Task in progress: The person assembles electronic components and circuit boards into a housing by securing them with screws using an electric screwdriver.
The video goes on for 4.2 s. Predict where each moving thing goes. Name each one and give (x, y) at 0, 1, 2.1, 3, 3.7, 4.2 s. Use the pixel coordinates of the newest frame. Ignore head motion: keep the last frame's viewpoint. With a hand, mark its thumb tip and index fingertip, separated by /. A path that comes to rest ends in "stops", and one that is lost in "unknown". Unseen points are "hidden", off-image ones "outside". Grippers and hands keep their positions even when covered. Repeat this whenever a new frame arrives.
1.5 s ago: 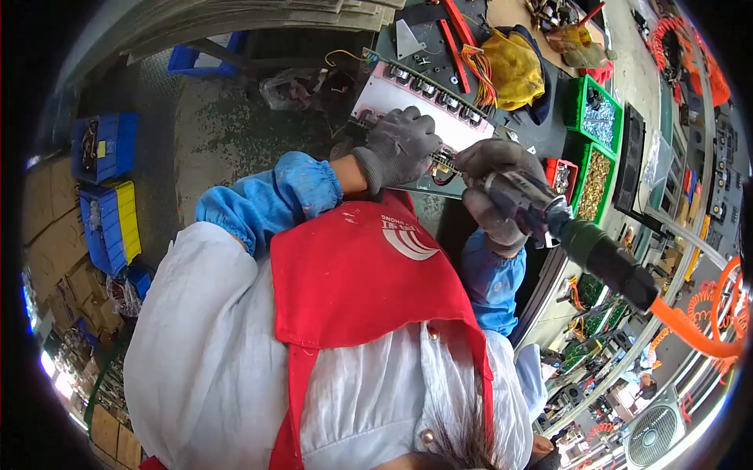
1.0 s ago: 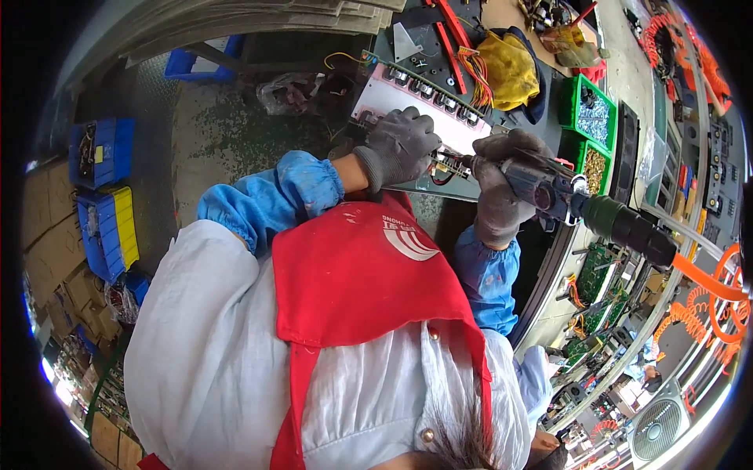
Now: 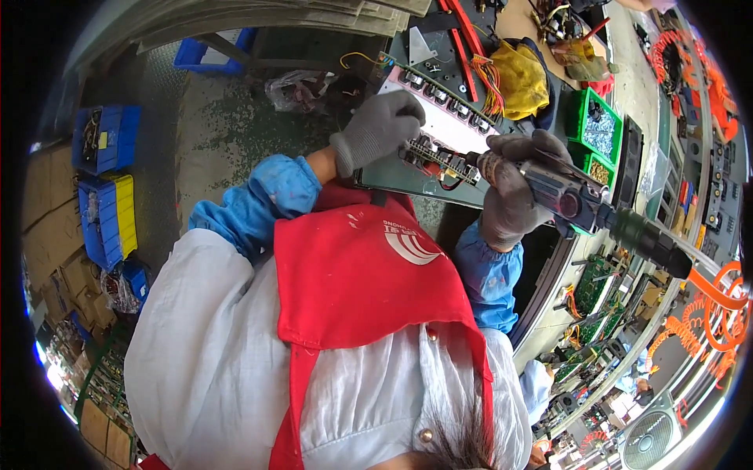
electric screwdriver with orange coiled cord: (569, 201) (537, 195) (557, 192) (547, 170) (516, 169) (526, 174)
left hand: (415, 128)/(418, 124) (418, 142)/(416, 139) (418, 147)/(421, 132) (390, 136)/(389, 147) (390, 135)/(390, 146) (407, 140)/(418, 128)
right hand: (503, 169)/(545, 129) (459, 168)/(492, 128) (481, 156)/(521, 127) (467, 146)/(506, 96) (431, 152)/(458, 110) (440, 148)/(483, 109)

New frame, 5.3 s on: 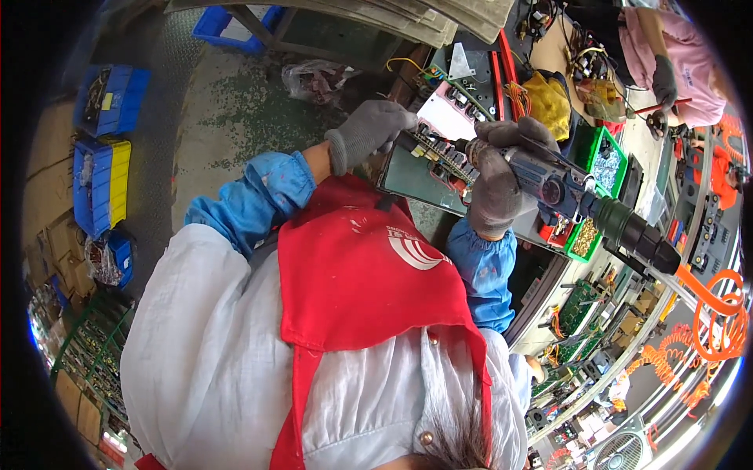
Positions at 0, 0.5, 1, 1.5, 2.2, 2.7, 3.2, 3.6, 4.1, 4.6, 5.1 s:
electric screwdriver with orange coiled cord: (555, 190) (544, 189) (552, 186) (605, 234) (608, 214) (598, 202) (616, 222) (618, 218) (610, 187) (606, 184) (600, 170)
left hand: (413, 118)/(411, 130) (418, 137)/(427, 131) (420, 140)/(431, 127) (431, 139)/(431, 135) (500, 146)/(497, 142) (503, 156)/(503, 142) (502, 153)/(503, 148) (483, 111)/(486, 119) (487, 135)/(483, 132) (483, 137)/(484, 127) (489, 140)/(491, 127)
right hand: (481, 149)/(528, 122) (464, 157)/(498, 120) (470, 147)/(513, 115) (560, 187)/(605, 175) (575, 176)/(602, 162) (550, 160)/(579, 152) (574, 179)/(611, 171) (575, 172)/(614, 163) (569, 155)/(595, 135) (555, 147)/(592, 133) (547, 142)/(581, 122)

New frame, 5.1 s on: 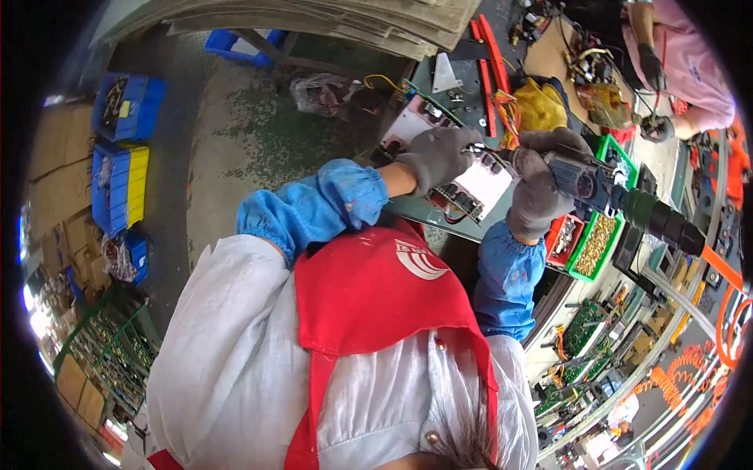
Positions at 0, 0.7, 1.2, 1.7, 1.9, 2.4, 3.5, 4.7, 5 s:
electric screwdriver with orange coiled cord: (585, 186) (605, 231) (582, 180) (565, 167) (557, 155) (573, 167) (559, 143) (598, 184) (547, 196)
aluminium heatsink housing with pink pads: (459, 164) (459, 164) (459, 164) (459, 164) (459, 164) (459, 164) (459, 164) (459, 164) (481, 130)
left hand: (471, 156)/(477, 142) (461, 143)/(460, 135) (439, 115)/(438, 128) (446, 135)/(449, 124) (454, 139)/(458, 126) (456, 139)/(455, 128) (424, 120)/(425, 113) (438, 118)/(433, 107) (453, 88)/(452, 92)
right hand: (521, 156)/(561, 130) (548, 184)/(592, 153) (516, 144)/(560, 116) (493, 136)/(529, 105) (483, 136)/(513, 98) (498, 135)/(541, 107) (478, 108)/(524, 80) (515, 141)/(563, 112) (500, 181)/(523, 164)

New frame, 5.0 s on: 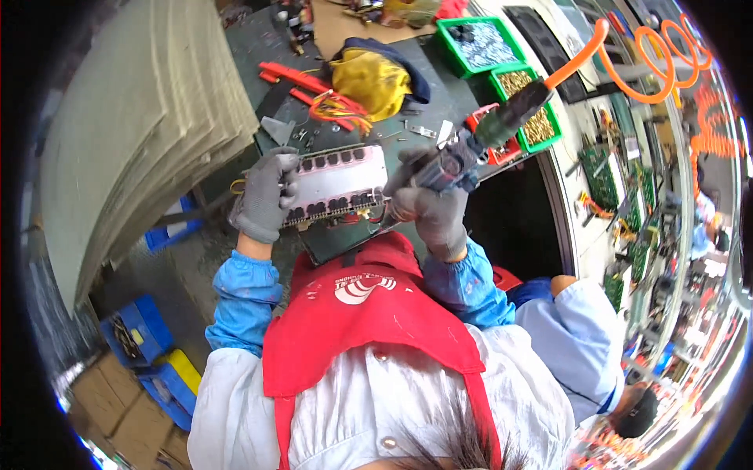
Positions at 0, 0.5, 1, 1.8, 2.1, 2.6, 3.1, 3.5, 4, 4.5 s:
electric screwdriver with orange coiled cord: (454, 162) (501, 206) (440, 110) (407, 91) stops
aluminium heatsink housing with pink pads: (333, 182) (281, 139) (281, 139) (280, 133) (284, 135) (286, 134) (286, 135) (287, 134) (288, 132) (290, 120)
green circuit board: (334, 210) (334, 210) (334, 210) (334, 210) (334, 210) (277, 153) (277, 156) (273, 156) (274, 170) (304, 170)
left hand: (289, 159)/(295, 161) (481, 92)/(479, 96) (370, 61)/(379, 65) (226, 135)/(222, 121) (269, 116)/(270, 104) (277, 111)/(272, 114) (276, 110)/(269, 112) (273, 111)/(270, 110) (285, 108)/(277, 108) (276, 98)/(268, 101)
right hand: (402, 196)/(407, 155) (470, 212)/(477, 196) (421, 123)/(426, 123) (352, 117)/(359, 106) (370, 133)/(387, 126) (346, 162)/(355, 160) (311, 177)/(313, 165) (317, 166)/(315, 159) (315, 178)/(311, 165) (342, 183)/(336, 163)

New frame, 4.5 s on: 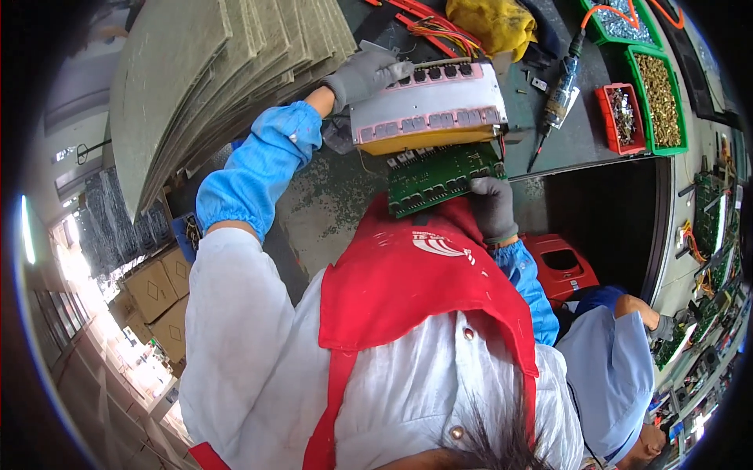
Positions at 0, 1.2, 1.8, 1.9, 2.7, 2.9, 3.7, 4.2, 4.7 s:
aluminium heatsink housing with pink pads: (428, 105) (421, 119) (432, 145) stops
green circuit board: (445, 179) (407, 200) (431, 209) (430, 209) (446, 216) (450, 217) (450, 219) (441, 225) (462, 261)
yellow rectangular insulating plate: (429, 140) (429, 140) (429, 140) (429, 140) (429, 140) (429, 140) (477, 155) (489, 176) (361, 139)
left hand: (410, 72)/(396, 71) (390, 90)/(375, 97) (349, 190)/(348, 185) (363, 202)/(361, 192) (438, 186)/(447, 159) (447, 183)/(447, 165) (454, 167)/(456, 157) (473, 179)/(479, 169) (321, 127)/(311, 92)
right hand: (477, 184)/(473, 158) (431, 191)/(427, 184) (466, 201)/(449, 196) (468, 204)/(451, 199) (474, 204)/(467, 199) (472, 202)/(466, 199) (470, 202)/(468, 203) (470, 200)/(466, 200) (495, 260)/(493, 230)

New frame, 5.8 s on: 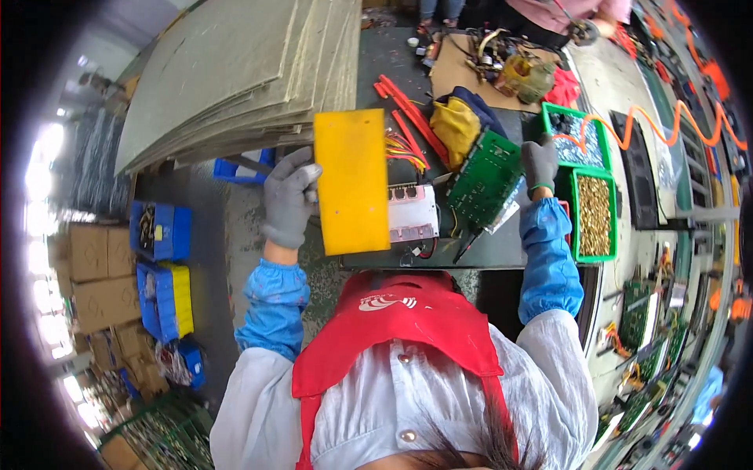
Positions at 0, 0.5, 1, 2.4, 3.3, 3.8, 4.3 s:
yellow rectangular insulating plate: (353, 182) (418, 154) (422, 175) (450, 48) (426, 78) (416, 98) (382, 94)
yellow and navy cloth cap: (461, 123) (465, 123) (450, 94) (507, 99) (503, 88) (462, 104) (505, 83)
left hand: (315, 167)/(314, 152) (368, 143)/(363, 129) (419, 133)/(420, 115) (396, 63)/(392, 48) (380, 119)/(375, 116) (361, 114)/(359, 108) (431, 109)/(412, 95)
right hand: (527, 145)/(541, 136) (469, 116)/(482, 104) (455, 138)/(448, 68) (520, 90)/(493, 68) (508, 87)/(500, 67) (464, 118)/(468, 86) (525, 82)/(517, 69)

